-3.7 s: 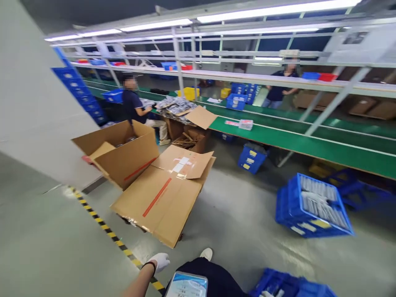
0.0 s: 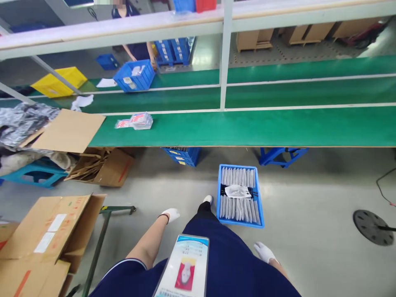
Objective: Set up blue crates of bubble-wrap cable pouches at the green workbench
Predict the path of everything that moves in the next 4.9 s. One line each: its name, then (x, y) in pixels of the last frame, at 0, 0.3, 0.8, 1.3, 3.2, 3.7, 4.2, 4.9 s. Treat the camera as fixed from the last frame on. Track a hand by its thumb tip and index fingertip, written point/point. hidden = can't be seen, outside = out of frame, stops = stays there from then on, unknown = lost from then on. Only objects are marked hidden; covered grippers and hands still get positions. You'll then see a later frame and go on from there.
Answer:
blue crate of bubble-wrap pouches: (239, 195) (239, 195) (239, 195) (239, 195) (297, 256) (256, 162) (217, 124) (220, 119)
left hand: (182, 217)/(179, 216) (191, 209)/(190, 207) (176, 233)/(173, 232) (190, 222)/(190, 220) (264, 218)/(261, 218) (229, 149)/(225, 150) (198, 123)/(195, 125) unknown

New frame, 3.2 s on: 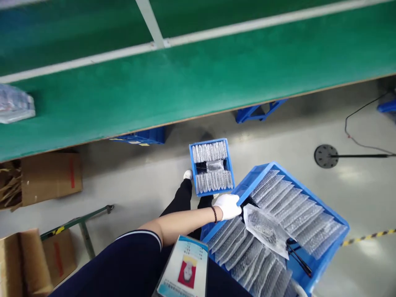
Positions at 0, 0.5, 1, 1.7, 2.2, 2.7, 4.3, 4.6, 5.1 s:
blue crate of bubble-wrap pouches: (272, 235) (222, 151) (149, 83) (151, 71) stops
stack of blue crates of bubble-wrap pouches: (141, 137) (141, 137) (141, 137) (141, 137) (141, 137) (141, 137) (133, 130) (129, 127) (127, 132)
left hand: (240, 208)/(237, 207) (178, 135)/(172, 138) (113, 89)/(106, 93) unknown
right hand: (293, 280)/(300, 290) (266, 167)/(272, 171) (196, 91)/(201, 90) (226, 108)/(229, 106) (193, 258)/(193, 258) (196, 232)/(199, 227) (136, 137)/(139, 135) (137, 137)/(140, 135) (143, 148)/(144, 145)

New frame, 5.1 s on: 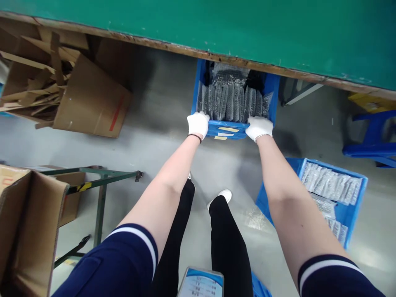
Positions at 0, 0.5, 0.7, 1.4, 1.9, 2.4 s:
stack of blue crates of bubble-wrap pouches: (235, 92) (233, 113) (231, 131) (207, 195) (198, 215) (197, 218)
left hand: (203, 120)/(205, 121) (196, 157)/(198, 158) (190, 171)/(193, 171) (162, 230)/(165, 225) (145, 246)/(156, 235) (111, 287)/(130, 261)
right hand: (250, 128)/(248, 124) (242, 166)/(241, 165) (235, 186)/(233, 182) (202, 257)/(201, 250) (179, 287)/(183, 270) outside

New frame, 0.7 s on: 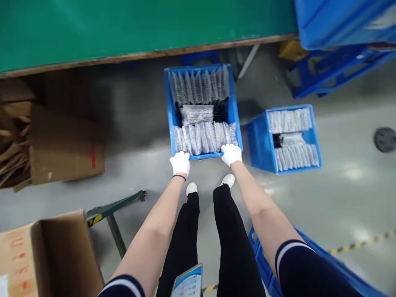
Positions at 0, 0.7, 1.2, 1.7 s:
stack of blue crates of bubble-wrap pouches: (202, 113) (208, 173) (209, 191) (209, 194)
left hand: (185, 159)/(187, 159) (185, 219)/(186, 214) (177, 238)/(182, 228) (163, 275)/(169, 253)
right hand: (225, 152)/(223, 152) (227, 221)/(224, 217) (220, 252)/(217, 240) outside/(315, 288)

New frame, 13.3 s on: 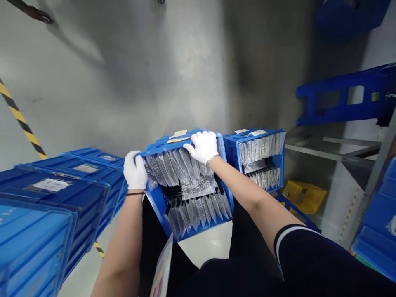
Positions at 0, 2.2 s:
left hand: (138, 156)/(139, 152) outside/(64, 73)
right hand: (185, 143)/(194, 141) outside

